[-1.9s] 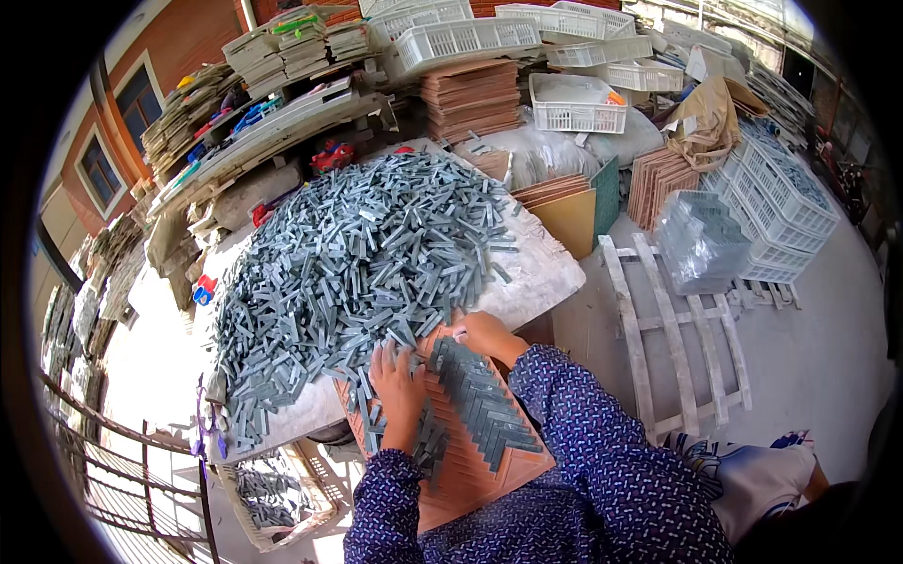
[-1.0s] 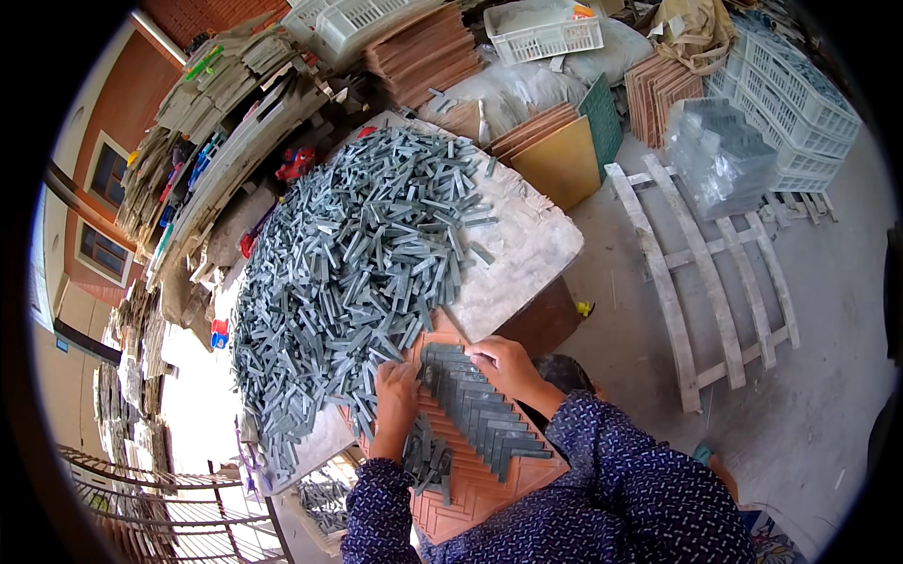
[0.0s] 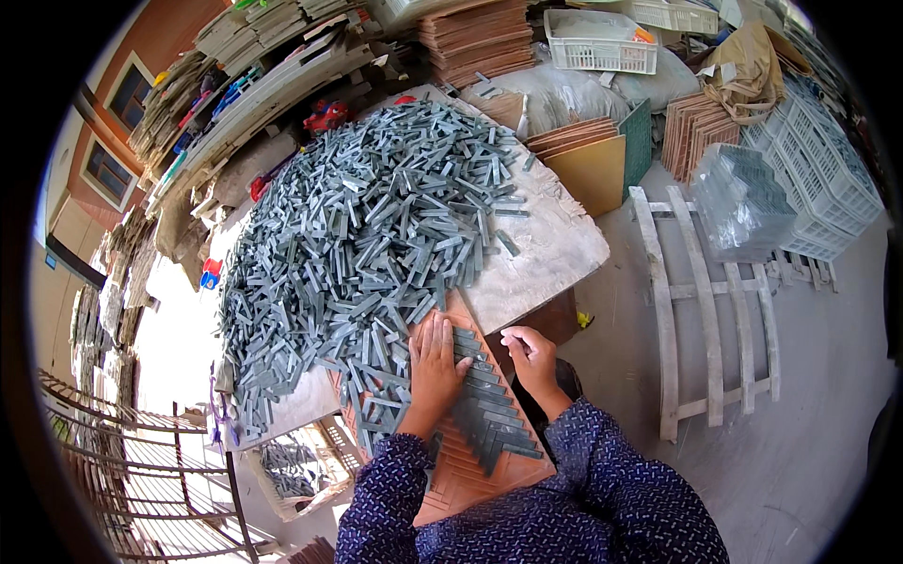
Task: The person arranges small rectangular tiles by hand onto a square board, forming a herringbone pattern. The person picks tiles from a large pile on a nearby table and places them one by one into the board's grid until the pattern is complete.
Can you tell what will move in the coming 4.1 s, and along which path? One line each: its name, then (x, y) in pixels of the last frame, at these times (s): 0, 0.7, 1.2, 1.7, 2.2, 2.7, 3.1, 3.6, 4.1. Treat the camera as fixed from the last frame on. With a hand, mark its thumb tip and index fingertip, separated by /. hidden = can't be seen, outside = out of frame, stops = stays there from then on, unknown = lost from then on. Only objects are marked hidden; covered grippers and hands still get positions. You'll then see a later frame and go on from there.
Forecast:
gray-green rectangular tile: hidden hidden hidden hidden hidden (435, 454) (436, 466) (446, 467) (446, 473)
gray-green rectangular tile: hidden hidden hidden hidden hidden (454, 445) (452, 457) (456, 454) (469, 464)
left hand: (470, 360)/(444, 319) (504, 388)/(450, 361) (416, 432)/(380, 406) (439, 433)/(414, 401) (440, 446)/(415, 417) (436, 474)/(428, 457) (438, 468)/(429, 458) (443, 475)/(434, 465) (452, 485)/(440, 475)
right hand: (508, 337)/(505, 333) (527, 332)/(524, 327) (531, 364)/(527, 358) (438, 418)/(416, 401) (426, 412)/(418, 392) (465, 451)/(460, 437) (463, 465)/(450, 443) (468, 456)/(455, 442) (478, 465)/(466, 454)

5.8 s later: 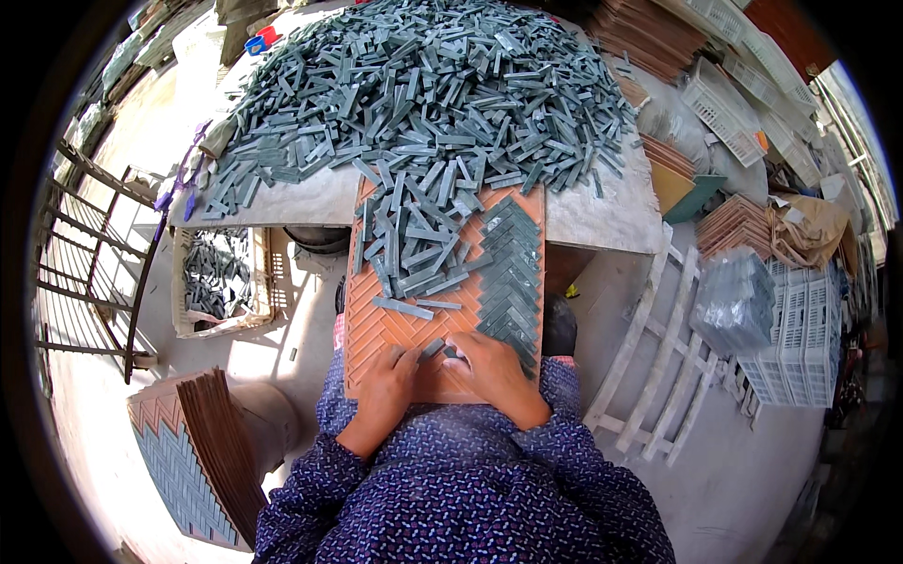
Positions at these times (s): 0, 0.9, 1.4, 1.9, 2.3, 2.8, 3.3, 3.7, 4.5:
gray-green rectangular tile: (411, 310) (422, 312) (421, 332) (424, 347) stops
gray-green rectangular tile: (439, 305) (438, 308) (452, 338) (454, 337) (456, 342) (461, 354) stops
left hand: (413, 371)/(419, 351) (404, 319)/(407, 303) (409, 344)/(408, 329) (408, 355)/(410, 346) (413, 356)/(417, 346) (412, 372)/(420, 347) (415, 357)/(424, 339) (408, 312)/(410, 295) (413, 304)/(416, 286)
right hand: (453, 364)/(453, 342) (446, 319)/(448, 307) (461, 349)/(462, 330) (457, 347)/(457, 325) (464, 348)/(458, 329) (476, 368)/(465, 344) (475, 366)/(464, 344) (456, 298)/(454, 282) (457, 330)/(439, 311)

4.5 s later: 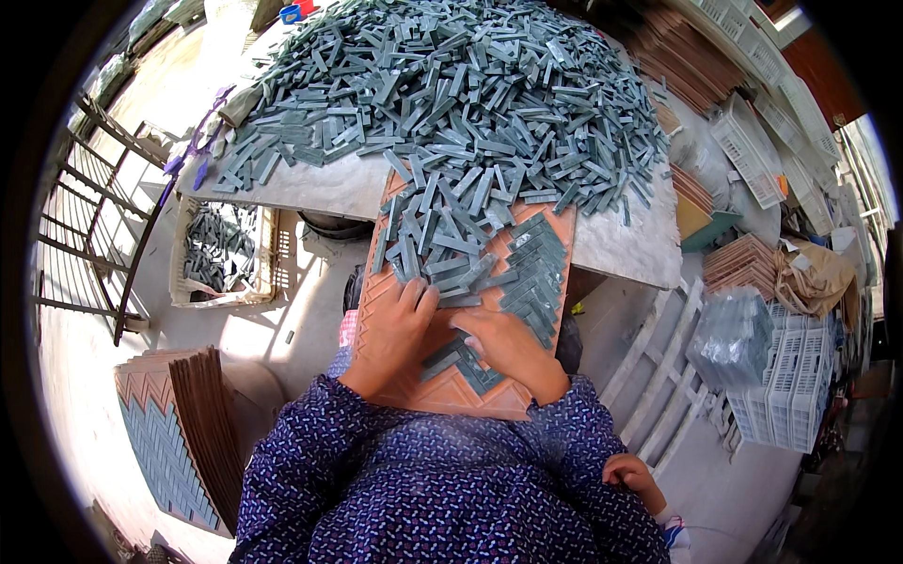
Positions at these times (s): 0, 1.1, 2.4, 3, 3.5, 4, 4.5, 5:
gray-green rectangular tile: hidden (405, 311) (415, 316) (432, 330) (442, 327) (446, 322) hidden hidden
left hand: (427, 310)/(432, 292) (419, 356)/(414, 345) (398, 325)/(399, 308) (417, 345)/(415, 332) (428, 342)/(432, 329) (430, 330)/(435, 319) (438, 310)/(439, 290) (429, 309)/(441, 286)
right hand: (468, 341)/(453, 320) (494, 360)/(494, 340) (479, 325)/(467, 297) (479, 334)/(468, 308) (479, 330)/(481, 308) (501, 324)/(502, 309) (488, 286)/(488, 268) (476, 308)/(477, 290)

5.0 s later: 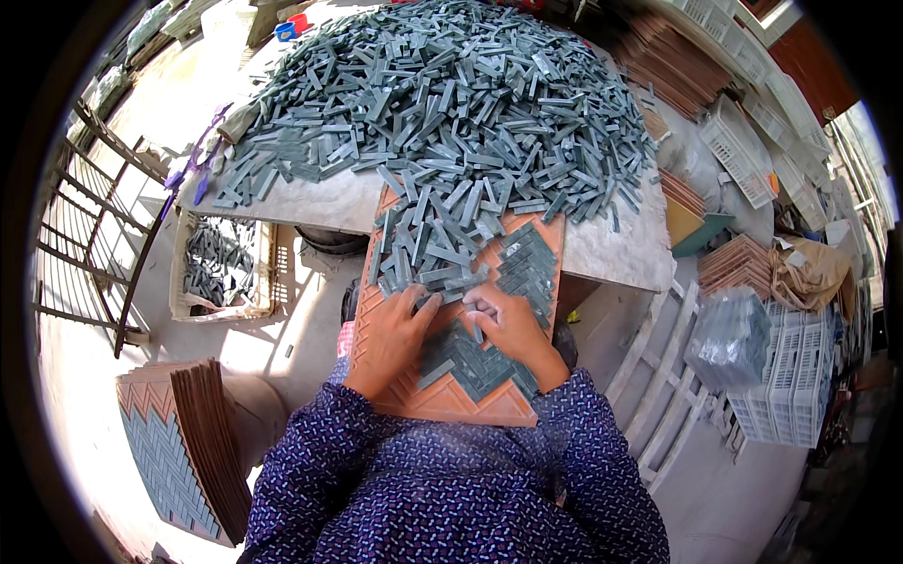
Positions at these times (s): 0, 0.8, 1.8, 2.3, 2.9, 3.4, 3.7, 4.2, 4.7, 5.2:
gray-green rectangular tile: hidden hidden hidden hidden hidden (423, 302) (386, 354) (363, 359) (368, 367) (376, 365)
gray-green rectangular tile: hidden hidden hidden hidden hidden (481, 289) (453, 346) (405, 369) stops
left hand: (425, 319)/(435, 296) (425, 318)/(428, 301) (421, 334)/(419, 321) (432, 332)/(429, 322) (434, 322)/(432, 307) (423, 322)/(423, 306) (375, 368)/(371, 354) (363, 372)/(355, 359) (367, 379)/(361, 368) (374, 383)/(370, 374)
right hand: (470, 317)/(471, 299) (465, 339)/(465, 308) (486, 336)/(490, 320) (480, 334)/(481, 320) (471, 325)/(476, 310) (482, 305)/(489, 291) (456, 365)/(464, 344) (408, 386)/(414, 358) (417, 394)/(419, 378) (415, 386)/(411, 370)

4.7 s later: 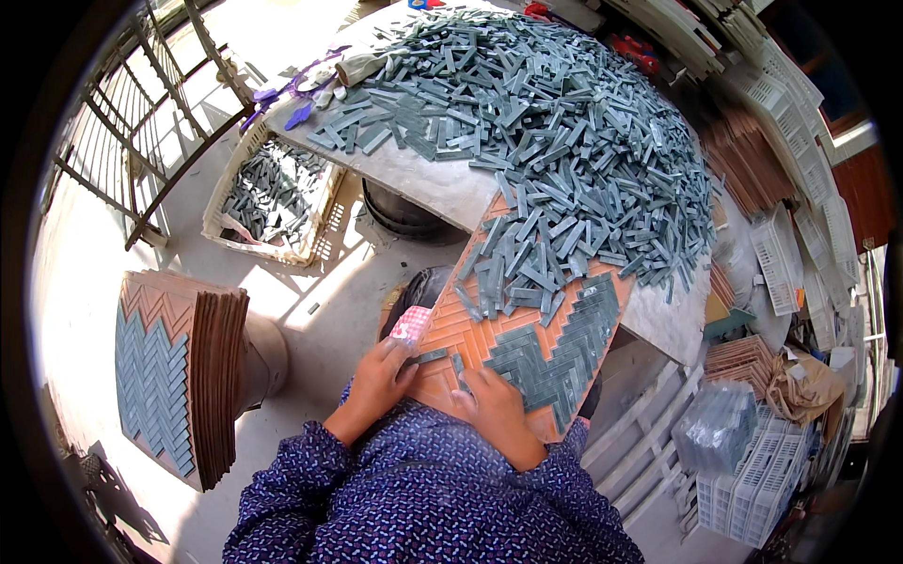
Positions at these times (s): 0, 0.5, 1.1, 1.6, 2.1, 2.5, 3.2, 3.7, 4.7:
gray-green rectangular tile: (468, 305) (468, 305) (468, 305) (468, 305) (463, 318) (438, 339) (442, 348) (445, 344) hidden
gray-green rectangular tile: hidden hidden hidden hidden (501, 318) (489, 336) (462, 360) (460, 365) hidden
left hand: (414, 366)/(413, 354) (419, 372)/(419, 362) (421, 369)/(419, 360) (422, 359)/(421, 350) (442, 326)/(447, 310) (423, 355)/(425, 338) (423, 359)/(428, 348) (429, 340)/(431, 333) (447, 311)/(445, 296)
right hand: (459, 394)/(467, 381) (460, 387)/(463, 371) (453, 382)/(462, 371) (462, 350)/(466, 343) (487, 326)/(502, 312) (487, 352)/(499, 335) (462, 375)/(466, 351) (462, 362)/(465, 356) (470, 311)/(482, 303)

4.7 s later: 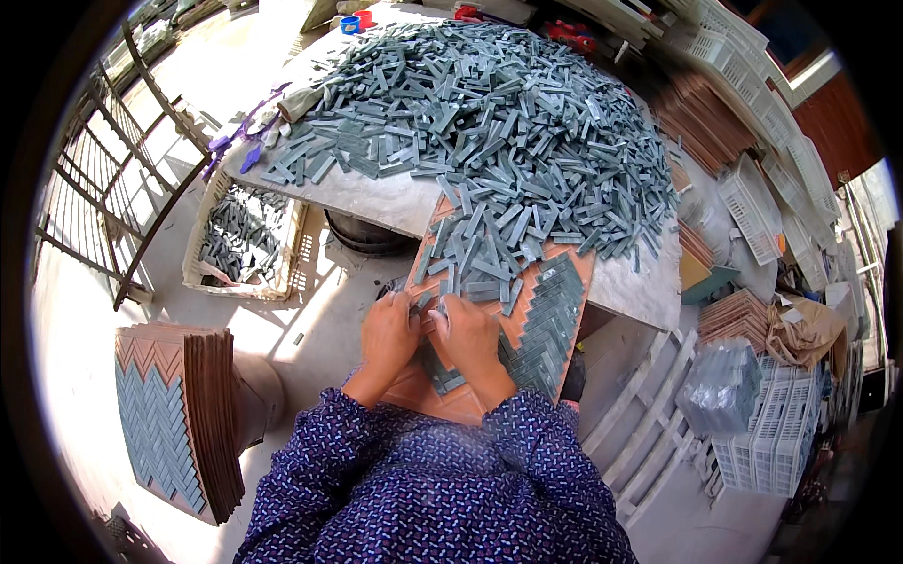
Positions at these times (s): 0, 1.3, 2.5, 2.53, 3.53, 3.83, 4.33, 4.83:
gray-green rectangular tile: hidden (457, 297) (457, 297) (457, 297) (453, 307) (449, 326) stops
left hand: (415, 319)/(410, 305) (406, 346)/(410, 333) (400, 339)/(400, 324) (399, 339)/(400, 325) (407, 301)/(408, 293) (402, 317)/(403, 309) (399, 327)/(400, 320) (401, 333)/(404, 318)
right hand: (435, 315)/(446, 306) (443, 347)/(443, 339) (447, 343)/(442, 318) (447, 343)/(442, 318) (457, 325)/(468, 316) (455, 342)/(463, 332) (453, 332)/(459, 321) (454, 327)/(444, 301)

